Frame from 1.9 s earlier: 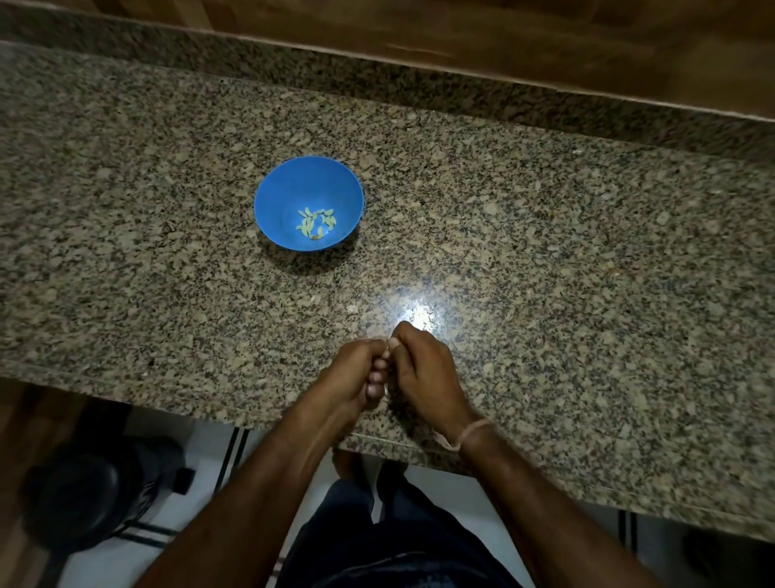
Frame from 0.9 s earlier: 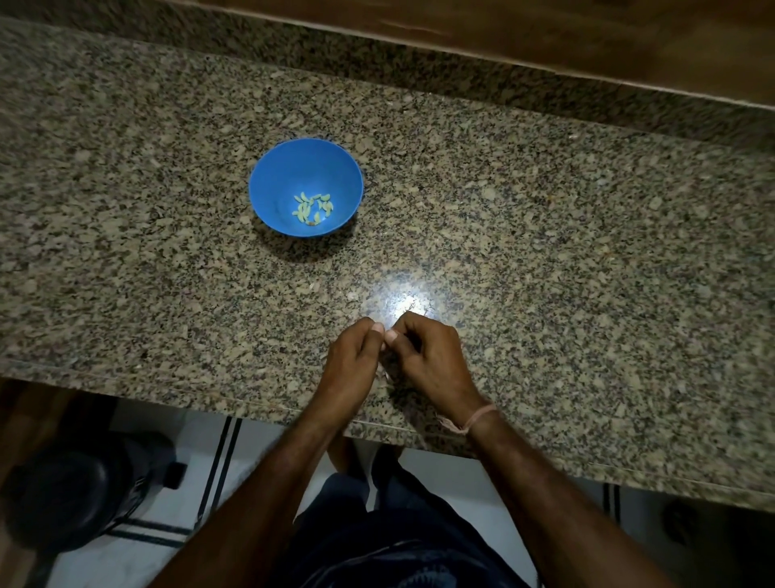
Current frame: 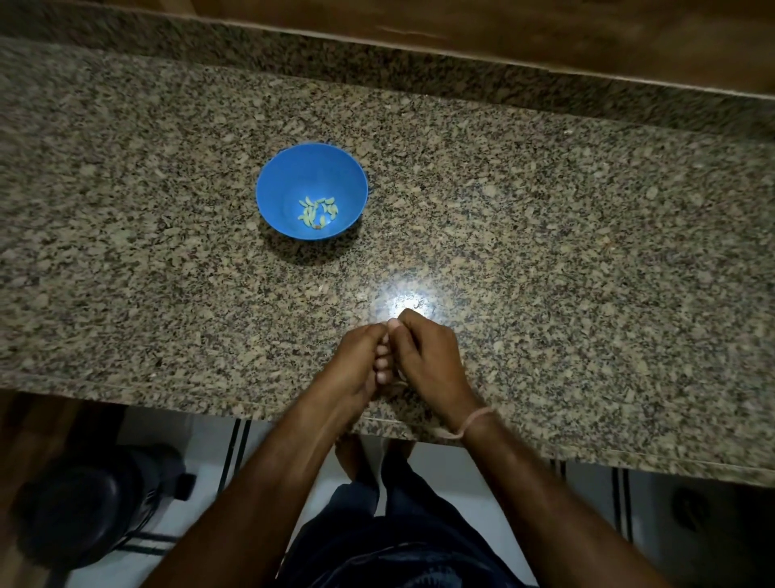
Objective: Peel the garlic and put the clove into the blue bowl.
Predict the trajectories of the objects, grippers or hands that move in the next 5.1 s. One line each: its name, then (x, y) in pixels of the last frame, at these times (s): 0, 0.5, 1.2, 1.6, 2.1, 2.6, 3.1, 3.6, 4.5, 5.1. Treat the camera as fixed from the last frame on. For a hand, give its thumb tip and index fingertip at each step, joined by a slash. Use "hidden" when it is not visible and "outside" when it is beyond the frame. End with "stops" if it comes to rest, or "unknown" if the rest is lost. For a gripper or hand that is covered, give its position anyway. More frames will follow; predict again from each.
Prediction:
papery garlic skin: (390, 327) (389, 329) (386, 332) (392, 329) (395, 328) (400, 329) (397, 326) (380, 326) (385, 337) (347, 329)
left hand: (386, 326)/(386, 342) (384, 326)/(385, 345) (375, 313)/(380, 338) (382, 310)/(381, 333) (384, 313)/(389, 331) (397, 322)/(395, 333) (388, 322)/(391, 341) (378, 320)/(383, 338) (385, 330)/(386, 332) (376, 333)/(382, 317)
right hand: (397, 322)/(402, 349) (396, 317)/(399, 343) (393, 323)/(391, 335) (396, 326)/(394, 341) (402, 318)/(398, 335) (409, 317)/(410, 335) (408, 322)/(410, 342) (412, 321)/(410, 335) (405, 321)/(405, 338) (405, 331)/(404, 332)

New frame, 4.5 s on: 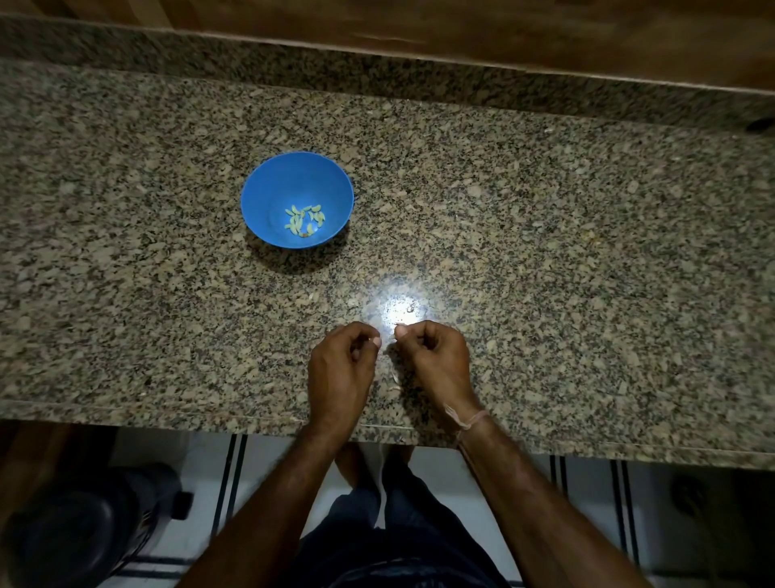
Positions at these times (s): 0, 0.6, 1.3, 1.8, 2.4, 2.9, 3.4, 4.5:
papery garlic skin: (378, 342) (340, 336) (297, 330) (261, 342) (313, 375) (347, 356) (343, 399) (311, 433)
left hand: (378, 336)/(379, 337) (369, 338)/(374, 323) (290, 332)/(291, 332) (267, 354)/(267, 349) (311, 379)/(308, 370) (331, 353)/(340, 342) (311, 376)/(330, 380) (273, 404)/(297, 411)
right hand: (397, 326)/(398, 342) (398, 335)/(397, 336) (396, 384)/(425, 332) (342, 347)/(369, 288) (335, 356)/(317, 318) (370, 343)/(361, 349) (433, 357)/(429, 309) (348, 368)/(347, 363)

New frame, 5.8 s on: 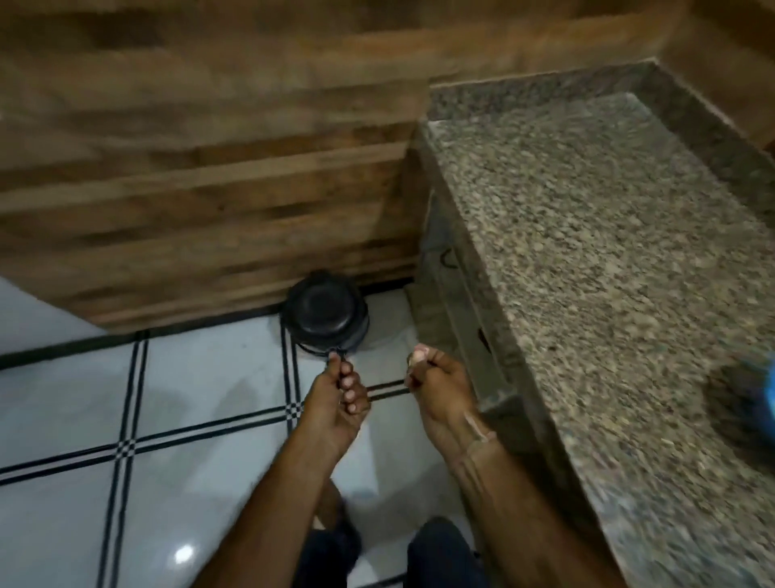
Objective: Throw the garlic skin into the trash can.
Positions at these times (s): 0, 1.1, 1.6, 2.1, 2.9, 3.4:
left hand: (341, 355)/(349, 371) (292, 311)/(306, 308) unknown
right hand: (413, 360)/(408, 354) (326, 314)/(325, 315) unknown

